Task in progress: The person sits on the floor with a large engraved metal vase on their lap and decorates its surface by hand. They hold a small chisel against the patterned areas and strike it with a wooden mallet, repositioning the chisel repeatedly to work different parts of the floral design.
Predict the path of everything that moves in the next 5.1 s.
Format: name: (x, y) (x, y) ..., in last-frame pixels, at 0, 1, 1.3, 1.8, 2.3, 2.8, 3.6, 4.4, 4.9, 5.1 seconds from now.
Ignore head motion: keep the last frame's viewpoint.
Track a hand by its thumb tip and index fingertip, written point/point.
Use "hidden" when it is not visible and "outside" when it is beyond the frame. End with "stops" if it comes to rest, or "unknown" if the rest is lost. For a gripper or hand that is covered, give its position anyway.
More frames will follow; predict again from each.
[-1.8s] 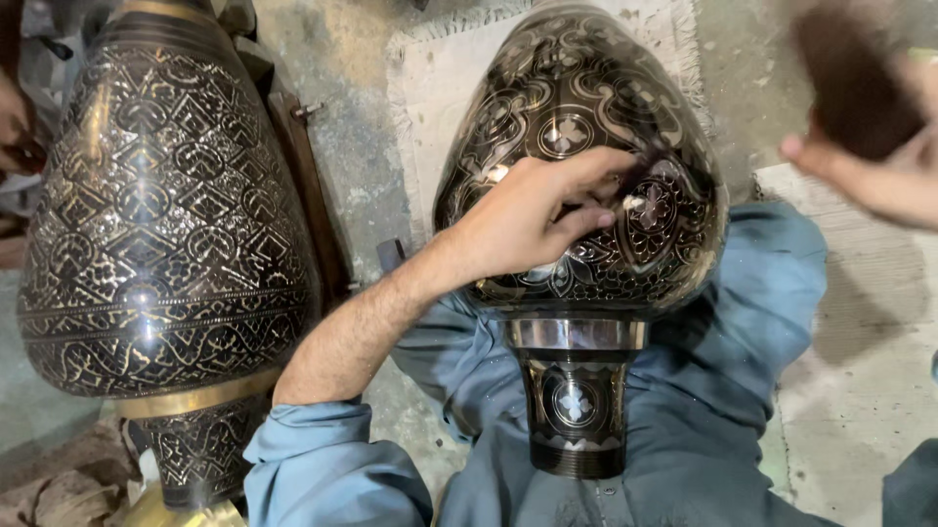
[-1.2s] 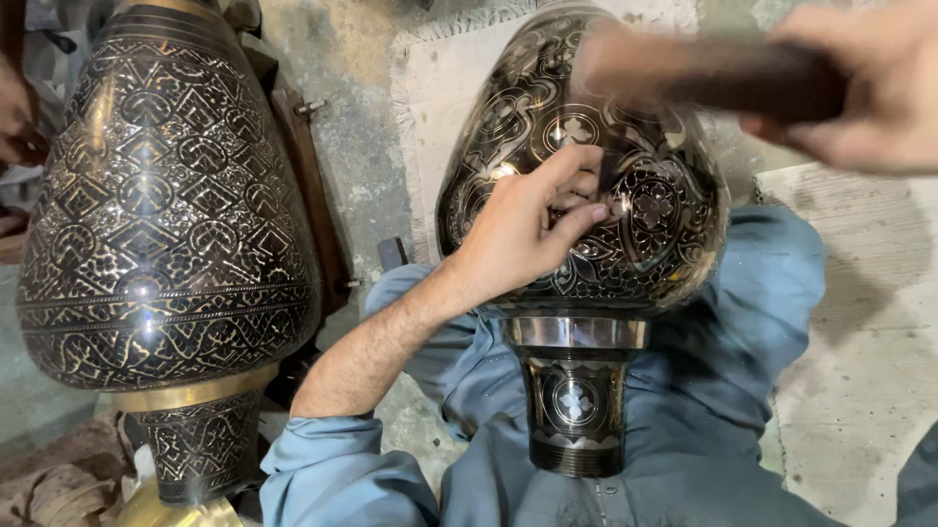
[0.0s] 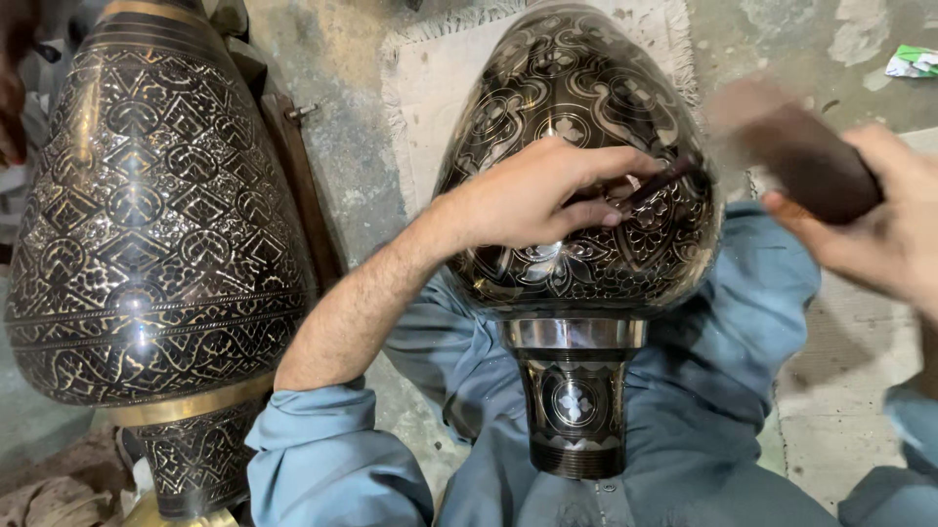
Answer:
small dark metal chisel: (655, 184) (854, 139) (926, 109) (923, 202) (884, 272) outside outside outside outside outside
flat wooden mallet: (806, 155) (882, 195) outside outside outside outside outside outside outside outside
left hand: (620, 218)/(661, 165) (786, 156)/(861, 128) (836, 144)/(928, 100) (912, 263)/(930, 188) (906, 301)/(884, 273) outside outside outside outside outside
right hand: (765, 208)/(803, 166) (866, 235)/(905, 198) outside outside outside outside outside outside outside outside

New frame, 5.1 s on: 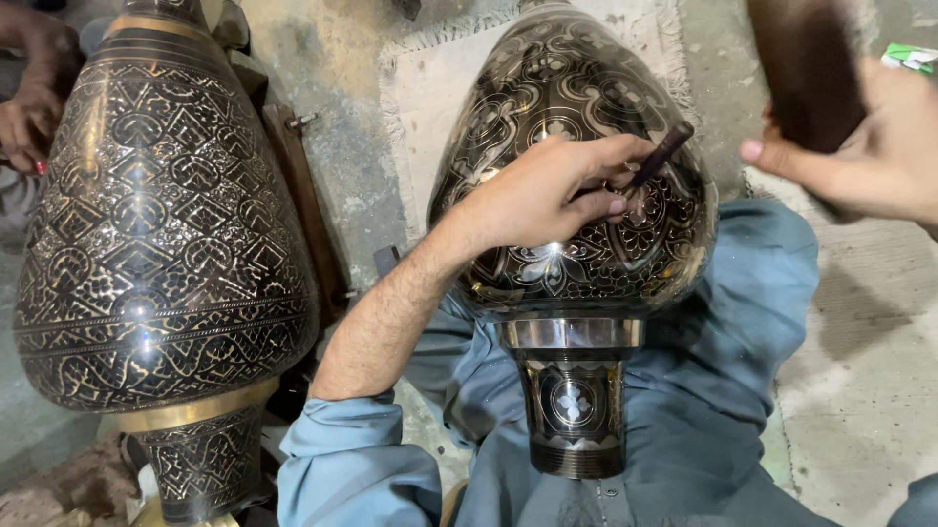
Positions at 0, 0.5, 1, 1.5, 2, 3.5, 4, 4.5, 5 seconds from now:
small dark metal chisel: (657, 160) (578, 246) (593, 240) (564, 413) outside outside outside outside outside
flat wooden mallet: (809, 81) (711, 162) (743, 121) (716, 287) outside outside outside (0, 489) outside
left hand: (625, 203)/(661, 145) (577, 292)/(576, 235) (591, 283)/(591, 231) (561, 473)/(553, 404) outside outside outside outside outside
right hand: (743, 159)/(776, 120) (757, 207)/(738, 171) (751, 198)/(743, 136) (796, 354)/(790, 292) outside outside outside outside outside

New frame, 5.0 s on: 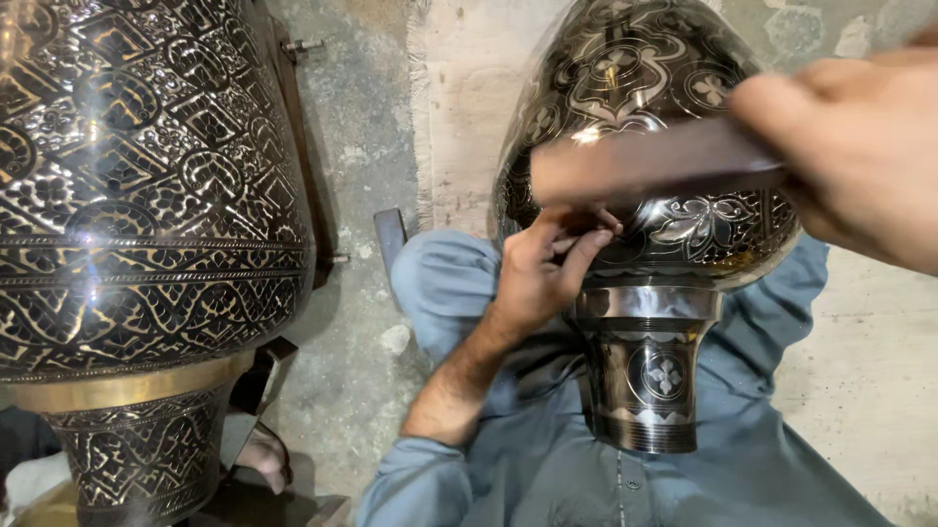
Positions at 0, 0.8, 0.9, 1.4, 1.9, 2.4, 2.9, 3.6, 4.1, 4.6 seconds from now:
small dark metal chisel: (582, 222) (688, 262) (691, 259) (856, 296) (803, 269) (711, 311) (720, 383) (638, 362) (617, 374) (599, 362)
flat wooden mallet: (682, 158) (730, 212) (805, 196) outside (931, 257) (918, 254) (873, 332) (717, 357) (629, 364) (661, 282)
left hand: (604, 235)/(599, 207) (707, 278)/(697, 255) (714, 280)/(719, 253) (761, 295)/(867, 277) (751, 301)/(812, 262) (662, 334)/(709, 304) (683, 408)/(709, 375) (659, 378)/(644, 349) (658, 385)/(633, 370) (645, 376)/(612, 350)
right hand: (788, 180)/(754, 112) (932, 207)/(878, 150) outside outside outside (888, 328)/(913, 250) (923, 383)/outside (847, 351)/(821, 303) (855, 341)/(839, 305) (781, 278)/(767, 217)

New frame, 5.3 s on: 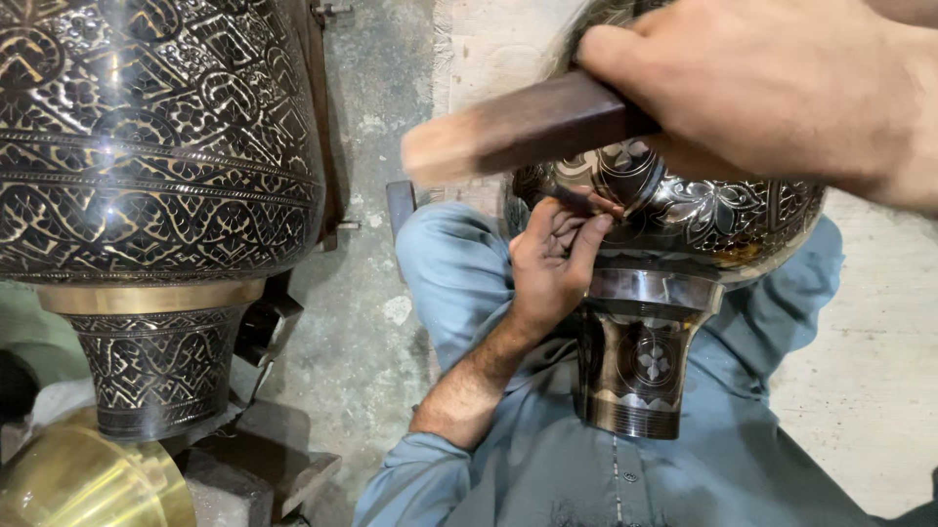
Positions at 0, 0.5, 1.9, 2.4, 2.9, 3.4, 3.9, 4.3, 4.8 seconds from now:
small dark metal chisel: (576, 201) (614, 201) (678, 262) (674, 207) (662, 244) (660, 216) (648, 203) (641, 188) (592, 181)
flat wooden mallet: (557, 122) (697, 135) (799, 290) (782, 246) (793, 289) (877, 275) (891, 239) (898, 142) (691, 104)
left hand: (602, 221)/(591, 192) (621, 222)/(624, 188) (625, 248)/(677, 256) (634, 220)/(689, 200) (625, 237)/(676, 239) (623, 222)/(672, 205) (618, 217)/(663, 191) (610, 211)/(643, 171) (589, 202)/(585, 161)
right hand: (675, 106)/(649, 76) (803, 154)/(764, 83) (812, 286)/(843, 273) (795, 282)/(820, 253) (792, 284)/(840, 274) (824, 257)/(859, 247) (819, 239)/(835, 229) (837, 201)/(823, 178) (783, 125)/(752, 59)

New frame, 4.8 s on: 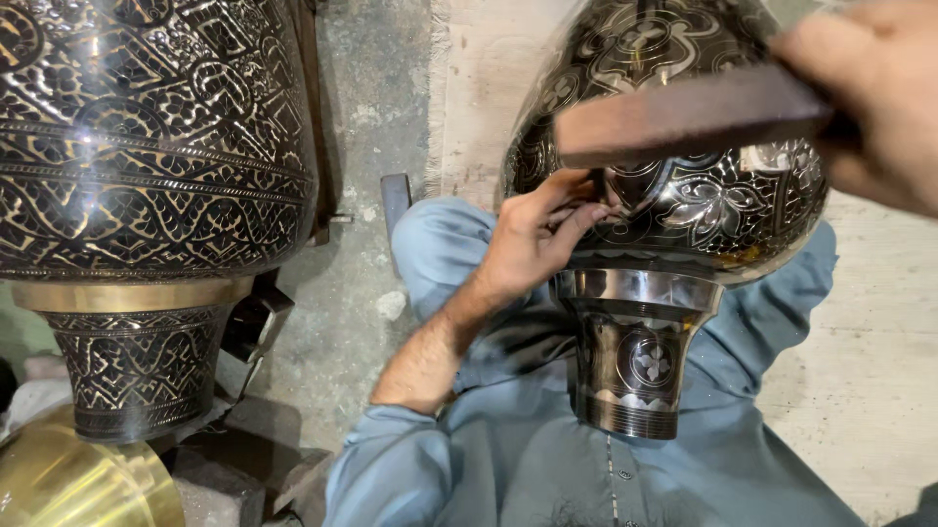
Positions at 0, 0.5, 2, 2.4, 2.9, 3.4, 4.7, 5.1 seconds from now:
small dark metal chisel: (598, 187) (553, 198) (559, 186) (572, 182) (577, 183) (607, 162) (712, 200) (711, 211)
flat wooden mallet: (703, 113) (500, 131) (517, 129) (609, 82) (649, 63) (676, 75) (933, 259) (828, 223)
left hand: (595, 209)/(592, 168) (585, 213)/(562, 190) (588, 199)/(565, 177) (607, 202)/(589, 172) (608, 203)/(584, 172) (617, 189)/(616, 144) (659, 203)/(741, 189) (652, 202)/(726, 204)
right hand: (797, 137)/(770, 69) (606, 105)/(593, 68) (607, 65)/(604, 51) (707, 57)/(689, 42) (734, 76)/(688, 34) (782, 68)/(731, 18) (859, 232)/(898, 209) (821, 251)/(855, 230)

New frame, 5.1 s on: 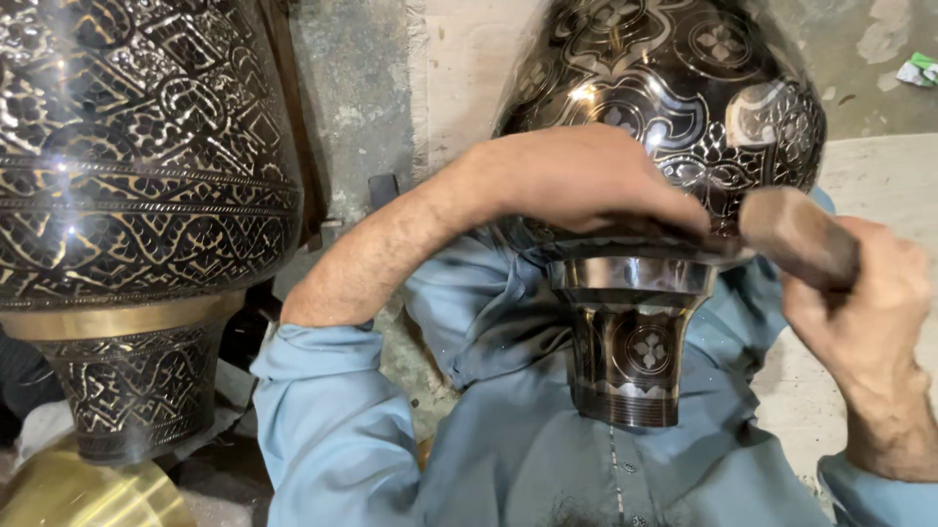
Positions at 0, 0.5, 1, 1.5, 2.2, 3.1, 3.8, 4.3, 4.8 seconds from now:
small dark metal chisel: (689, 240) (670, 199) (559, 96) (575, 132) (558, 137) (589, 119) (632, 156) (604, 85) (621, 105)
flat wooden mallet: (803, 239) (889, 229) (774, 192) (776, 217) (645, 36) (657, 6) (782, 173) (776, 122) outside
left hand: (634, 230)/(703, 235) (620, 212)/(674, 186) (572, 141)/(578, 86) (579, 166)/(581, 114) (571, 164)/(559, 120) (587, 159)/(588, 100) (618, 171)/(671, 142) (601, 131)/(614, 64) (600, 141)/(618, 70)
right hand: (798, 265)/(828, 246) (825, 242)/(854, 226) (773, 241)/(815, 194) (772, 265)/(806, 225) (747, 58)/outside (745, 68)/outside (848, 193)/(871, 138) (842, 152)/(856, 103) (824, 61)/outside

